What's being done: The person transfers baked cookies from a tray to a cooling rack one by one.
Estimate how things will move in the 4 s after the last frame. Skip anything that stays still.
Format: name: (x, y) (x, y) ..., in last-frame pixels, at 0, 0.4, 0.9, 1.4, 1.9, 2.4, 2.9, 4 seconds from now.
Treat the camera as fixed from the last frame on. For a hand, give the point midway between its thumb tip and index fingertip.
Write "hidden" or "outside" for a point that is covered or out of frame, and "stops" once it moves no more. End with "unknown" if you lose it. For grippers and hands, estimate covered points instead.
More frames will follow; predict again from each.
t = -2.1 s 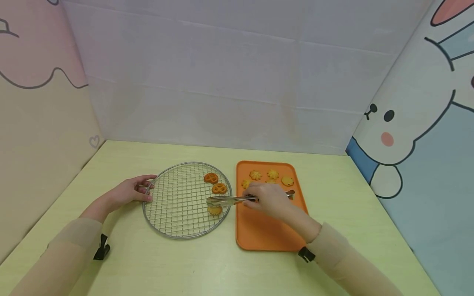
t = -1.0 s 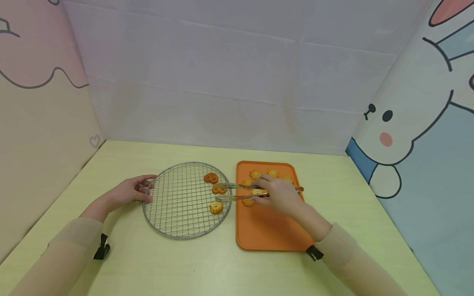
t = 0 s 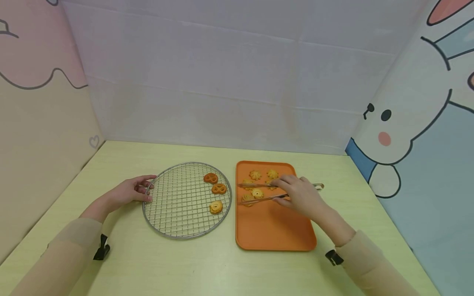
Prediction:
metal tongs: (278, 191) (282, 191) (281, 192) (281, 195) (283, 197) (284, 197) (283, 195) (251, 201)
round swirl cookie: (247, 200) (247, 200) (247, 200) (247, 200) (248, 203) (247, 203) (246, 201) (211, 208)
right hand: (271, 194) (273, 194) (272, 195) (273, 198) (275, 201) (276, 202) (275, 199) (243, 204)

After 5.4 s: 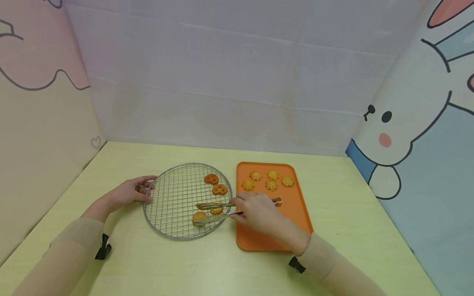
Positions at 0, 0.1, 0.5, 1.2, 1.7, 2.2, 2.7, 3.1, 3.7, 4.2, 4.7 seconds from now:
metal tongs: (237, 208) (240, 207) (253, 205) (277, 197) (289, 196) (299, 198) (295, 199) (293, 197) stops
right hand: (229, 210) (231, 209) (244, 207) (267, 200) (279, 199) (289, 198) (286, 200) stops

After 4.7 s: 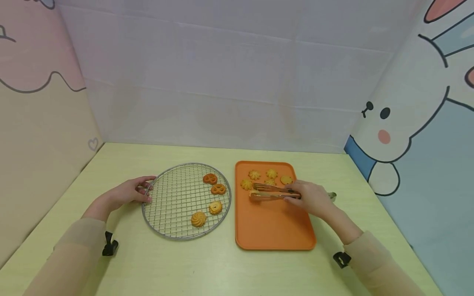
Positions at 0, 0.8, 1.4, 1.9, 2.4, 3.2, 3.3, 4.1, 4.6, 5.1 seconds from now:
metal tongs: (292, 193) (275, 186) (253, 186) (236, 189) (233, 192) (237, 191) (239, 191) (275, 178) (295, 173) (312, 174)
round cookie with center hole: (255, 194) (236, 188) (216, 188) (201, 196) (200, 201) stops
right hand: (283, 195) (266, 188) (245, 188) (229, 192) (225, 195) (228, 194) (231, 193) (265, 180) (286, 175) (303, 175)

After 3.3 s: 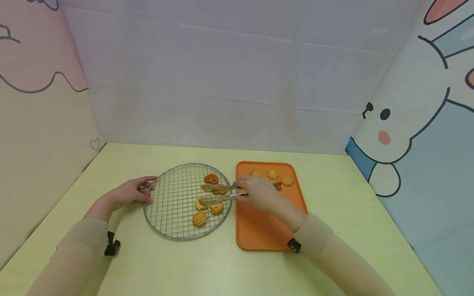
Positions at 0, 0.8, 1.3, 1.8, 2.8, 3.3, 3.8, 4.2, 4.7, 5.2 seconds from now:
metal tongs: (240, 192) (275, 178) (296, 173) (313, 174) (322, 179) stops
right hand: (232, 193) (266, 181) (287, 176) (303, 175) (312, 180) (311, 182) stops

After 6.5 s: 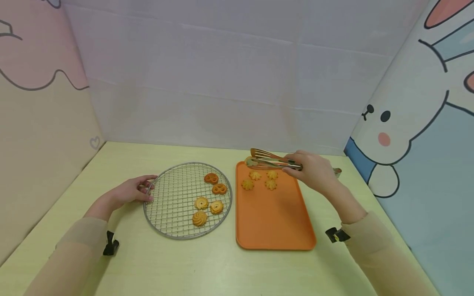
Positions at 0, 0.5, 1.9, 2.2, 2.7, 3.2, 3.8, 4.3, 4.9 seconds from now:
metal tongs: (293, 164) (266, 164) (231, 181) (231, 183) (232, 184) (234, 183) (253, 178) (269, 177) (292, 178)
flat scalloped cookie: (251, 162) (227, 164) (198, 187) stops
right hand: (282, 166) (257, 166) (223, 183) (222, 186) (223, 186) (227, 185) (242, 180) (260, 178) (283, 178)

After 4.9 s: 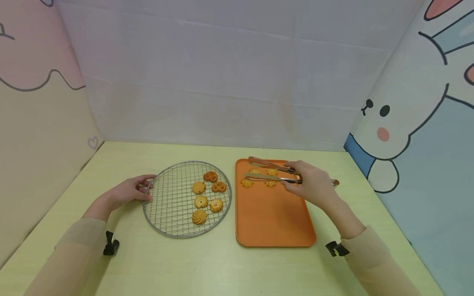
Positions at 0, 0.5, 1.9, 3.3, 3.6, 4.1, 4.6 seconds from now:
metal tongs: (290, 175) (306, 180) (304, 185) (303, 185) (303, 184) (300, 182) (292, 179)
star-shaped piped cookie: (270, 183) (270, 183) (270, 183) (268, 183) (267, 181) (263, 178) (251, 175)
right hand: (282, 175) (298, 182) (296, 186) (295, 186) (295, 185) (291, 183) (283, 182)

